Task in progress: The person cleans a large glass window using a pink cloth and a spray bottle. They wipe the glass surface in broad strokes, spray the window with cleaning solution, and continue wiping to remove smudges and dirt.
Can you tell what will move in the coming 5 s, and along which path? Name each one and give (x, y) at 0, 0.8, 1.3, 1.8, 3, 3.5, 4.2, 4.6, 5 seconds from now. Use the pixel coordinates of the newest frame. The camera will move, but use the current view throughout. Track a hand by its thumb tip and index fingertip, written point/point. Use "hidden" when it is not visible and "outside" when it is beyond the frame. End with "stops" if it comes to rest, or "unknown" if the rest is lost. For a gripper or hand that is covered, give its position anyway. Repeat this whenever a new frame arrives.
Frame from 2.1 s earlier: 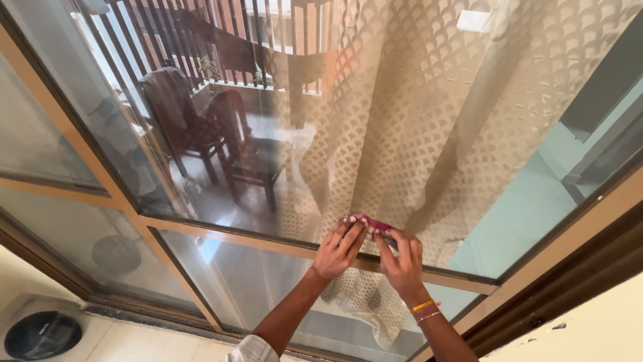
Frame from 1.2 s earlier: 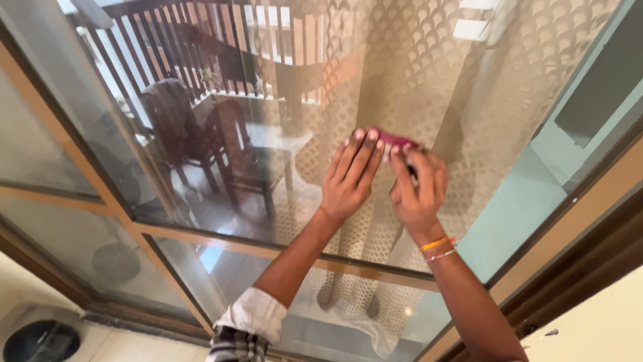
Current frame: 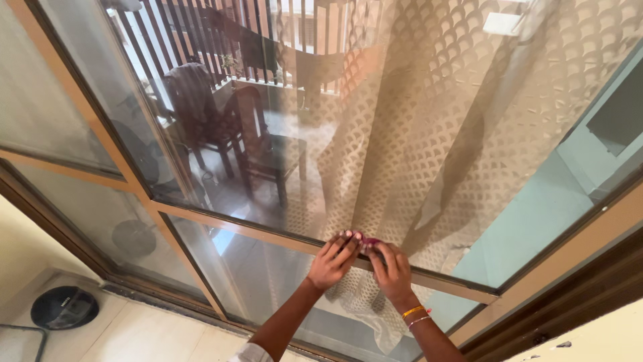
pink checked cloth: (364, 242) (373, 145) (359, 201) (340, 237) (300, 222) (277, 213) (216, 164) (197, 181) (89, 147)
left hand: (350, 257)/(358, 243) (353, 161)/(359, 139) (345, 216)/(352, 202) (329, 254)/(336, 238) (288, 237)/(292, 221) (263, 232)/(267, 213) (204, 181)/(203, 164) (184, 197)/(185, 183) (77, 158)/(70, 146)
right hand: (378, 257)/(370, 247) (387, 170)/(380, 153) (374, 223)/(365, 210) (356, 253)/(349, 243) (317, 242)/(306, 231) (295, 232)/(286, 223) (226, 186)/(225, 174) (218, 198)/(205, 188) (117, 162)/(99, 156)

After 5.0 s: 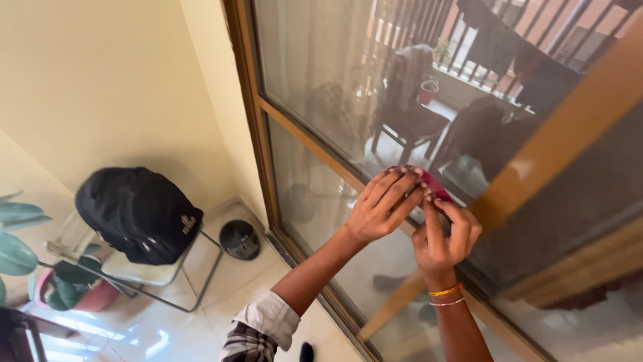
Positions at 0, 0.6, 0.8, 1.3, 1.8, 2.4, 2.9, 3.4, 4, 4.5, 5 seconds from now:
pink checked cloth: (428, 185) (401, 123) (403, 128) (410, 139) (408, 158) (404, 152) (380, 144) (452, 48) (367, 115) (419, 43) (381, 114)
left hand: (413, 195)/(421, 183) (384, 132)/(391, 118) (387, 129)/(394, 118) (397, 136)/(402, 129) (371, 122)/(379, 111) (353, 107)/(363, 91) (351, 105)/(361, 88) (351, 108)/(362, 93) (349, 104)/(360, 88) stops
right hand: (438, 208)/(429, 197) (413, 144)/(403, 133) (413, 152)/(405, 135) (412, 164)/(413, 147) (390, 153)/(409, 144) (394, 151)/(389, 138) (366, 153)/(365, 138) (439, 65)/(438, 40) (359, 127)/(348, 111) (387, 75)/(386, 50) (376, 138)/(362, 121)

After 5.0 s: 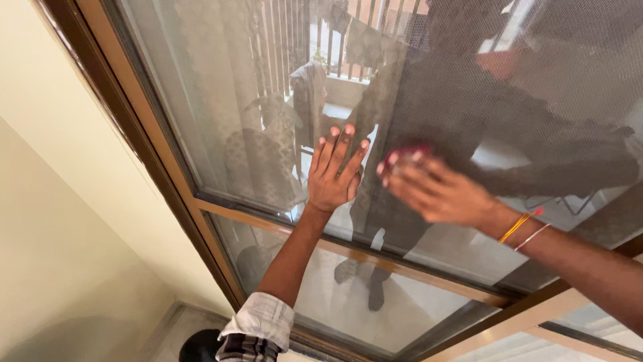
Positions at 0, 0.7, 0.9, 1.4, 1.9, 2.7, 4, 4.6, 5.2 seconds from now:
pink checked cloth: (407, 163) (410, 205) (460, 148) (477, 167) (635, 61) (382, 172) (393, 118) (287, 108) (415, 98)
left hand: (353, 164)/(364, 141) (355, 164)/(367, 141) (355, 165)/(368, 142) (357, 161)/(369, 139) (356, 165)/(370, 143) (375, 177)/(372, 143) (410, 134)/(416, 116) (296, 116)/(278, 89) (419, 126)/(429, 104)
right hand: (414, 194)/(387, 181) (414, 229)/(392, 218) (461, 171)/(446, 153) (464, 189)/(445, 175) (601, 100)/(591, 70) (396, 188)/(371, 176) (447, 155)/(457, 125) stops

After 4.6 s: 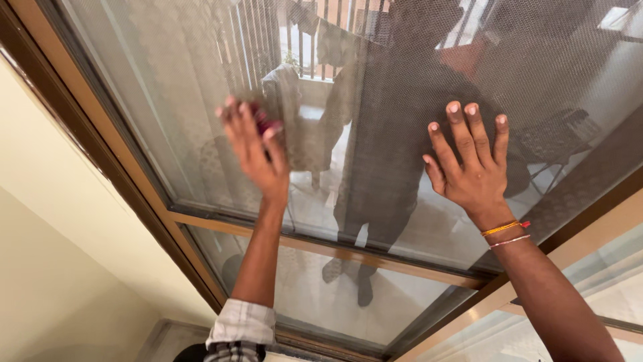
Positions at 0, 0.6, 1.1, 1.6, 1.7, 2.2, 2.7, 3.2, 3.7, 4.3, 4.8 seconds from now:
pink checked cloth: (257, 123) (387, 100) (252, 112) (411, 119) (402, 108) (248, 112) (351, 73) (336, 61) (261, 112) (414, 164) (264, 126)
left hand: (267, 130)/(245, 105) (395, 128)/(402, 105) (260, 120)/(244, 93) (410, 149)/(429, 126) (400, 139)/(420, 118) (256, 118)/(240, 90) (369, 104)/(371, 78) (355, 84)/(354, 55) (273, 123)/(262, 98) (411, 186)/(429, 169) (272, 133)/(258, 107)
right hand: (427, 153)/(432, 122) (426, 153)/(432, 126) (427, 157)/(430, 125) (428, 155)/(434, 127) (428, 155)/(433, 127) (429, 156)/(433, 129) (429, 156)/(433, 129) (431, 155)/(436, 129) (433, 157)/(437, 129) (437, 158)/(444, 131) (439, 157)/(443, 132)

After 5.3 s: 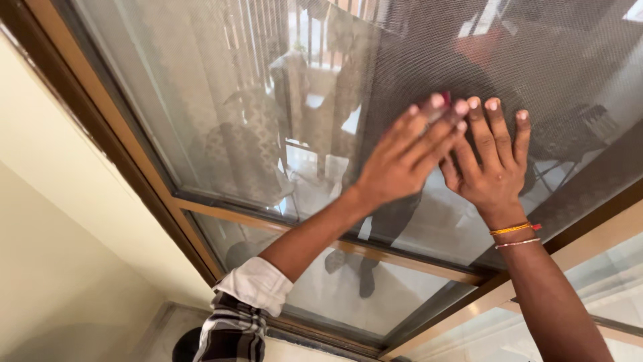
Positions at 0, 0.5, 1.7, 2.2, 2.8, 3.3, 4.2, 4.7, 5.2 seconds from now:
pink checked cloth: (439, 110) (329, 76) (182, 91) (160, 93) (183, 62) (175, 44) (113, 65) (166, 4) outside
left hand: (434, 142)/(455, 117) (344, 96)/(343, 66) (210, 115)/(191, 83) (195, 110)/(165, 75) (233, 107)/(198, 68) (216, 91)/(191, 46) (143, 78)/(102, 38) (220, 53)/outside (240, 52)/outside
right hand: (448, 144)/(456, 121) (444, 142)/(449, 114) (320, 139)/(318, 90) (322, 138)/(319, 89) (322, 139)/(322, 89) (315, 143)/(313, 93) (318, 143)/(316, 96) stops

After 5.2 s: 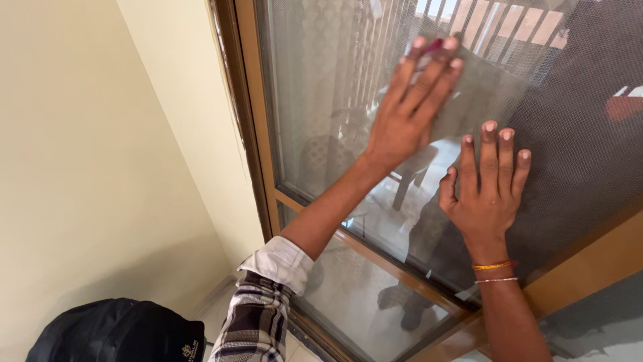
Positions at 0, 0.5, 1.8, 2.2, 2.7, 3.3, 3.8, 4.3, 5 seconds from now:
pink checked cloth: (433, 57) (351, 95) (337, 76) (329, 87) (425, 159) (337, 252) outside outside outside
left hand: (432, 94)/(457, 62) (363, 113)/(363, 84) (345, 89)/(346, 62) (338, 100)/(338, 75) (427, 183)/(452, 166) (330, 246)/(331, 222) outside outside outside
right hand: (458, 166)/(468, 136) (457, 164)/(468, 134) (467, 166)/(480, 138) (467, 164)/(480, 136) (471, 162)/(482, 136) (465, 157)/(467, 129) (368, 348)/(354, 331) outside outside

